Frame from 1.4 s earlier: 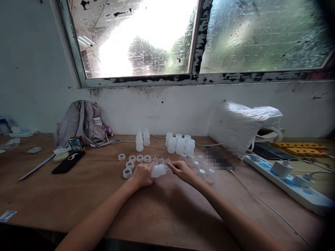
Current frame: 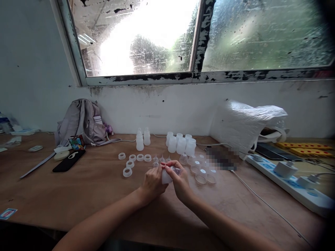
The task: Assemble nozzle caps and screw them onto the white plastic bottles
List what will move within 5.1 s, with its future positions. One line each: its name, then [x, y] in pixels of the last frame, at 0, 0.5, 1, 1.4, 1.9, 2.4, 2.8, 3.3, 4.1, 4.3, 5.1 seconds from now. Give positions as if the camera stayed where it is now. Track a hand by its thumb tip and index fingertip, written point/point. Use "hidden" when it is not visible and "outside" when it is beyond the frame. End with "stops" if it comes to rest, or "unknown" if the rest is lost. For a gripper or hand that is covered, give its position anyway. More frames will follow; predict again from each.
white plastic bottle with nozzle: [167, 176] [160, 166] [160, 167] [157, 165] [159, 167] [159, 168] [159, 168] [158, 168] [157, 164] [155, 159] [147, 141]
clear dome cap: [201, 178] [201, 178] [198, 177] [173, 158] [170, 163] [168, 165] [168, 164] [167, 166] [165, 160] [161, 153] [147, 131]
left hand: [165, 179]/[165, 169] [165, 173]/[158, 161] [164, 174]/[159, 162] [160, 169]/[156, 159] [162, 173]/[159, 161] [162, 174]/[159, 162] [162, 173]/[159, 162] [161, 174]/[158, 164] [161, 170]/[156, 159] [159, 165]/[154, 153] [134, 157]/[133, 156]
right hand: [167, 167]/[168, 166] [184, 155]/[187, 158] [196, 175]/[194, 169] [177, 160]/[174, 154] [175, 161]/[172, 158] [174, 161]/[171, 159] [174, 161]/[169, 158] [173, 165]/[168, 159] [169, 160]/[164, 153] [161, 154]/[159, 146] [146, 135]/[149, 131]

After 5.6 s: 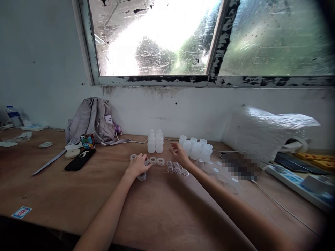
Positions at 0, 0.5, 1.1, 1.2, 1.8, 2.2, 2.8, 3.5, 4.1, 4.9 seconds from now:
white screw ring: hidden [156, 164] [175, 176] [176, 176] [177, 174] [177, 175] [177, 176] stops
clear silicone nozzle: [185, 172] [187, 172] [177, 177] stops
left hand: [152, 165]/[147, 160] [161, 164]/[159, 159] [178, 180]/[179, 173] [178, 180]/[179, 172] [178, 177]/[178, 172] [175, 175]/[177, 171] [175, 174]/[177, 171] [176, 177]/[177, 172] [176, 176]/[175, 172] [181, 179]/[182, 175]
right hand: [170, 148]/[170, 144] [185, 172]/[187, 171] [176, 182]/[176, 179] [177, 180]/[176, 177] [178, 179]/[177, 174] [178, 177]/[177, 171] [178, 175]/[176, 172] stops

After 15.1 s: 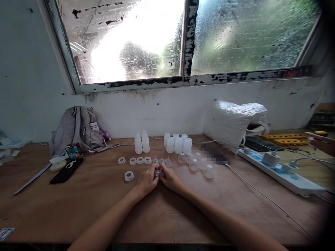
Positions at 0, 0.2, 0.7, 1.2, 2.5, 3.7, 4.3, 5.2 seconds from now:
white screw ring: [157, 173] [157, 173] [158, 174] [158, 174] [157, 173] [155, 172] [174, 159] [176, 153]
clear silicone nozzle: [158, 172] [158, 172] [158, 173] [158, 173] [158, 172] [159, 172] [178, 158] [181, 153]
white plastic bottle: [170, 145] [170, 145] [170, 145] [170, 145] [170, 145] [170, 145] [170, 145] [156, 156]
left hand: [157, 177]/[157, 171] [157, 177]/[157, 171] [156, 177]/[157, 171] [157, 177]/[157, 171] [157, 175]/[158, 170] [152, 172]/[158, 168] [160, 158]/[162, 155] [157, 148]/[155, 147]
right hand: [161, 175]/[158, 171] [161, 175]/[157, 171] [162, 177]/[158, 172] [162, 176]/[158, 173] [161, 174]/[160, 172] [159, 171]/[161, 171] [180, 152]/[182, 159] [184, 150]/[183, 156]

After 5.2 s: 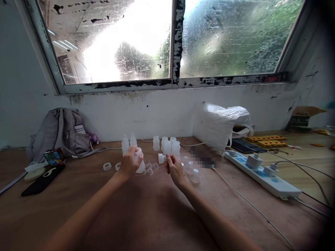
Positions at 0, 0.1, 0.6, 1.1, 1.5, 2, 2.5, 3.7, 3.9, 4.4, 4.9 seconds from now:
white screw ring: [161, 158] [159, 160] [153, 168] [152, 170] [151, 172] [148, 172] [147, 176] [147, 173] [147, 175] [145, 169] hidden
clear silicone nozzle: [165, 158] [164, 160] [156, 165] [156, 168] [155, 170] [151, 170] [151, 174] [151, 172] [152, 174] [149, 165] hidden
white plastic bottle: [139, 162] [135, 172] [146, 176] [144, 177] [143, 178] [141, 177] [138, 180] [138, 177] [139, 179] [139, 177] [144, 195]
left hand: [140, 154]/[139, 153] [137, 163]/[136, 160] [150, 183]/[148, 170] [149, 185]/[145, 172] [147, 184]/[145, 171] [145, 182]/[143, 170] [142, 185]/[141, 176] [141, 183]/[140, 169] [141, 185]/[141, 171] [144, 180]/[142, 172] [148, 192]/[155, 191]
right hand: [169, 155]/[168, 162] [167, 156]/[166, 161] [159, 161]/[158, 164] [157, 163]/[159, 168] [156, 163]/[163, 170] [151, 170]/[150, 168] [152, 180]/[147, 169] [151, 174]/[152, 169] [151, 171]/[154, 176] [151, 170]/[152, 169] [148, 176]/[145, 176]

